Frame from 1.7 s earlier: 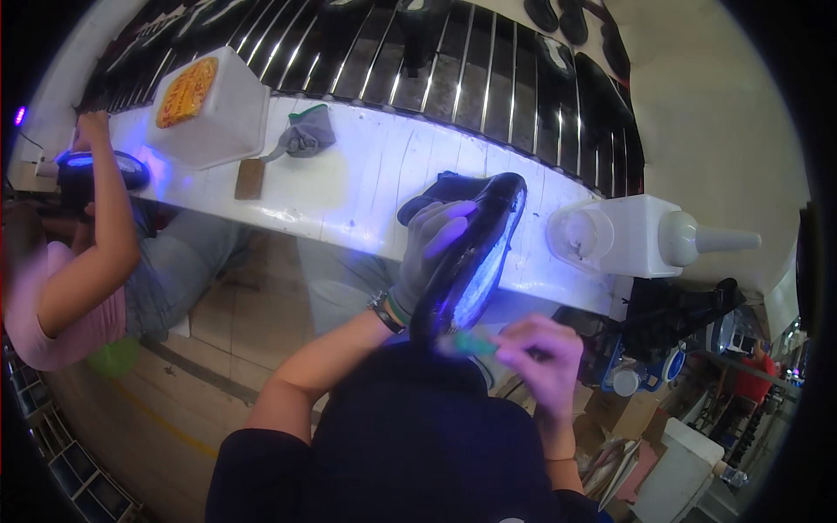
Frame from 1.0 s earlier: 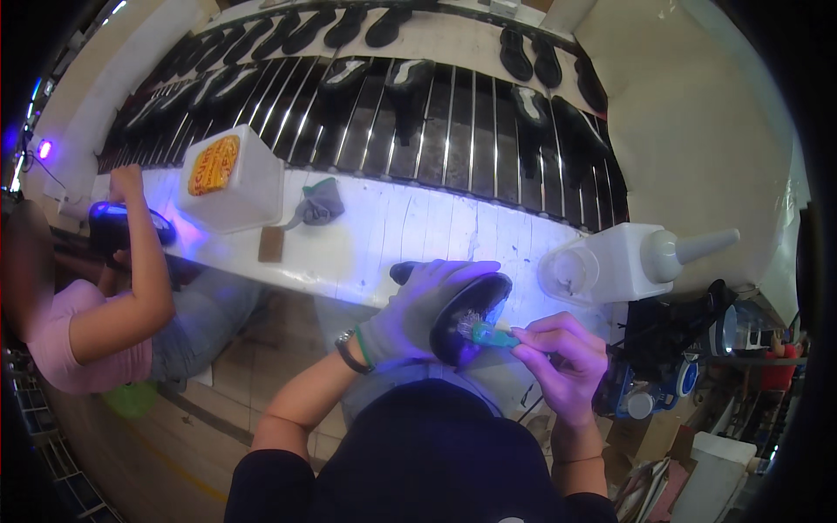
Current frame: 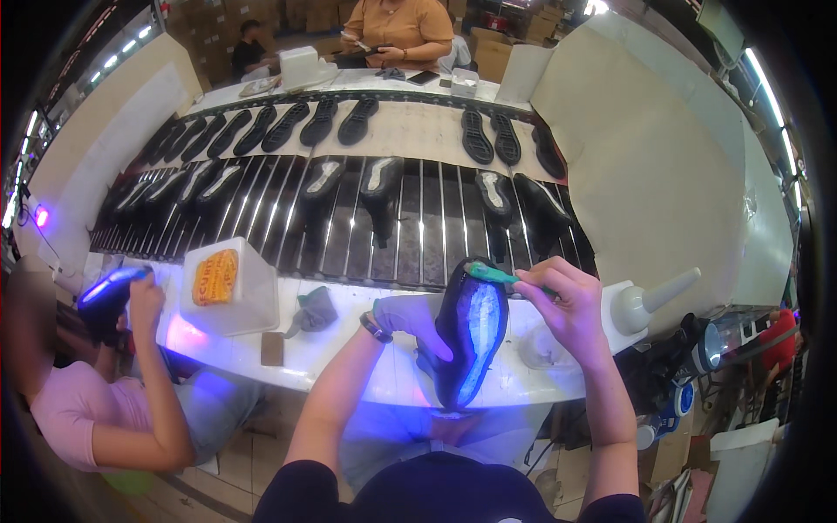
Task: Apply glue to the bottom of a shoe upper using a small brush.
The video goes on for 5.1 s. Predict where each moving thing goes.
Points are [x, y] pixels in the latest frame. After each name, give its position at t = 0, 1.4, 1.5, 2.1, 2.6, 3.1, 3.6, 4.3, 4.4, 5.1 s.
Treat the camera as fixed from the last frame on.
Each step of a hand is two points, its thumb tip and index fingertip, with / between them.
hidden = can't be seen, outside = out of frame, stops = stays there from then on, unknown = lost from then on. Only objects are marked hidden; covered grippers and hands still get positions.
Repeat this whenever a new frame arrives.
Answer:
small green brush: [500, 276] [547, 365] [547, 364] [495, 405] [470, 346] [478, 360] [500, 419] [488, 381] [491, 414] [505, 431]
black shoe upper with white bottom: [471, 333] [451, 404] [452, 404] [470, 403] [473, 402] [476, 404] [475, 404] [472, 402] [470, 402] [477, 398]
left hand: [450, 357]/[469, 336] [431, 377]/[459, 380] [432, 377]/[459, 381] [444, 379]/[464, 381] [449, 380]/[468, 382] [450, 380]/[469, 381] [450, 379]/[466, 382] [448, 377]/[465, 381] [448, 377]/[465, 381] [456, 363]/[476, 368]
right hand: [520, 285]/[527, 283] [552, 375]/[544, 371] [552, 373]/[542, 369] [508, 403]/[513, 400] [482, 350]/[494, 349] [492, 359]/[498, 357] [509, 412]/[513, 408] [504, 390]/[510, 386] [506, 412]/[512, 407] [518, 429]/[523, 420]

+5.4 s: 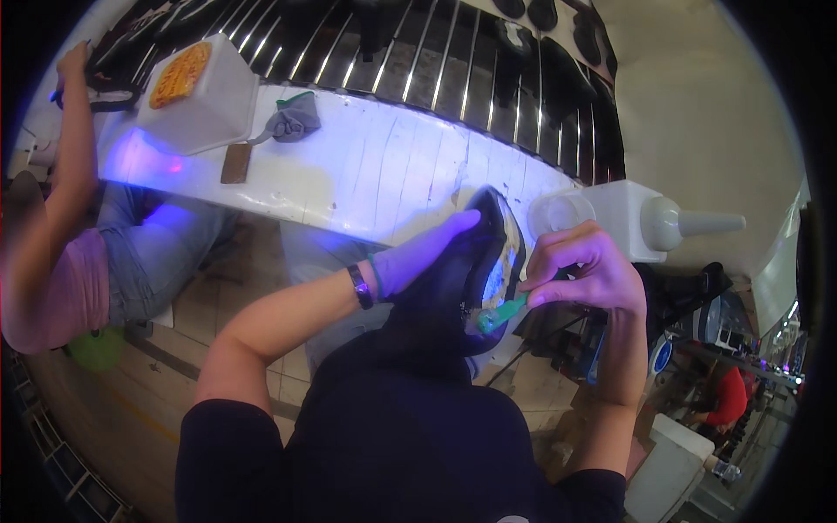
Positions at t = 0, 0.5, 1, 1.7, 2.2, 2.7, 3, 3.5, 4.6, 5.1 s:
small green brush: [507, 310] [492, 276] [491, 274] [527, 226] [521, 236] [568, 245] [570, 248] [593, 102] [614, 177] [559, 237]
black shoe upper with white bottom: [481, 268] [471, 290] [464, 283] [428, 188] [419, 182] [417, 59] [413, 36] stops
black shoe upper with white bottom: [560, 78] [560, 78] [560, 78] [560, 78] [560, 78] [560, 78] [560, 78] [560, 78] [431, 154] [381, 236]
left hand: [475, 214]/[495, 240] [506, 310]/[515, 284] [494, 307]/[508, 290] [411, 266]/[418, 176] [391, 259]/[402, 160] [418, 84]/[420, 59] [407, 72]/[360, 45] [407, 112]/[400, 94] [447, 160]/[448, 133] [398, 251]/[377, 213]
right hand: [527, 308]/[535, 293] [513, 281]/[515, 256] [516, 274]/[519, 251] [533, 237]/[529, 241] [525, 243]/[521, 248] [571, 251]/[563, 255] [574, 255]/[563, 257] [566, 92]/[583, 108] [610, 201]/[620, 191] [565, 259]/[571, 258]

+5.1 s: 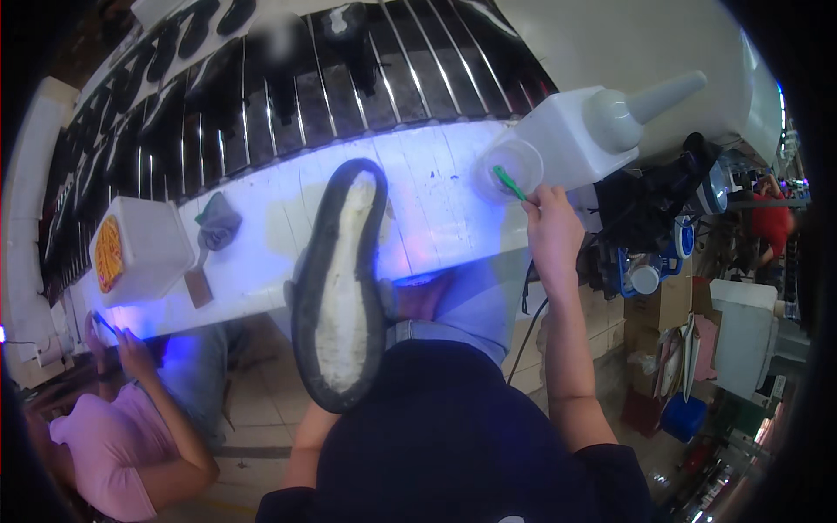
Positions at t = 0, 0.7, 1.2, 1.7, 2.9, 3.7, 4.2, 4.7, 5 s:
small green brush: [514, 187] [448, 267] [447, 195] [442, 243] [434, 289] [452, 328] [430, 265] [397, 152] [451, 77]
black shoe upper with white bottom: [340, 285] [410, 274] [424, 272] [429, 269] [429, 262] [439, 257] [426, 229] [412, 177] [402, 192]
left hand: [353, 299]/[319, 273] [418, 260]/[352, 260] [432, 263]/[367, 267] [432, 264]/[374, 266] [425, 266]/[381, 264] [423, 267]/[397, 237] [417, 311]/[426, 205] [372, 233]/[413, 172] [376, 254]/[398, 167]
right hand: [530, 205]/[537, 201] [466, 278]/[464, 259] [461, 213]/[464, 208] [461, 239]/[462, 232] [459, 299]/[463, 291] [466, 334]/[467, 314] [463, 263]/[460, 239] [442, 149]/[446, 134] [474, 123]/[471, 111]

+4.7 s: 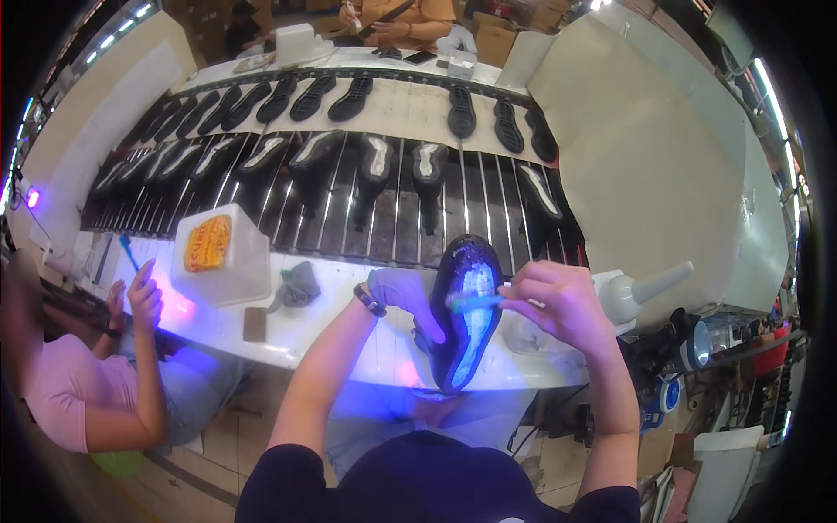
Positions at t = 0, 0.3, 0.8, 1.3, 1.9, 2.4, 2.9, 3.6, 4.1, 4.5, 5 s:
small green brush: [484, 301] [529, 264] [483, 389] [480, 394] [540, 337] [539, 340] [474, 381] [449, 305] [461, 339] [451, 327] [471, 369]
black shoe upper with white bottom: [464, 314] [458, 320] [440, 390] [450, 384] [427, 344] [436, 379] [448, 383] stops
left hand: [434, 346]/[473, 312] [438, 360]/[469, 307] [451, 410]/[470, 350] [455, 418]/[477, 350] [403, 312]/[426, 315] [411, 355]/[436, 360] [425, 360]/[444, 361] stops
right hand: [510, 307]/[516, 299] [533, 296]/[533, 288] [493, 406]/[499, 393] [503, 408]/[510, 392] [546, 354]/[552, 352] [544, 352]/[541, 353] [488, 385]/[489, 377] [460, 313]/[469, 314] [471, 336]/[476, 336] [466, 332]/[470, 331] [484, 372]/[488, 367]

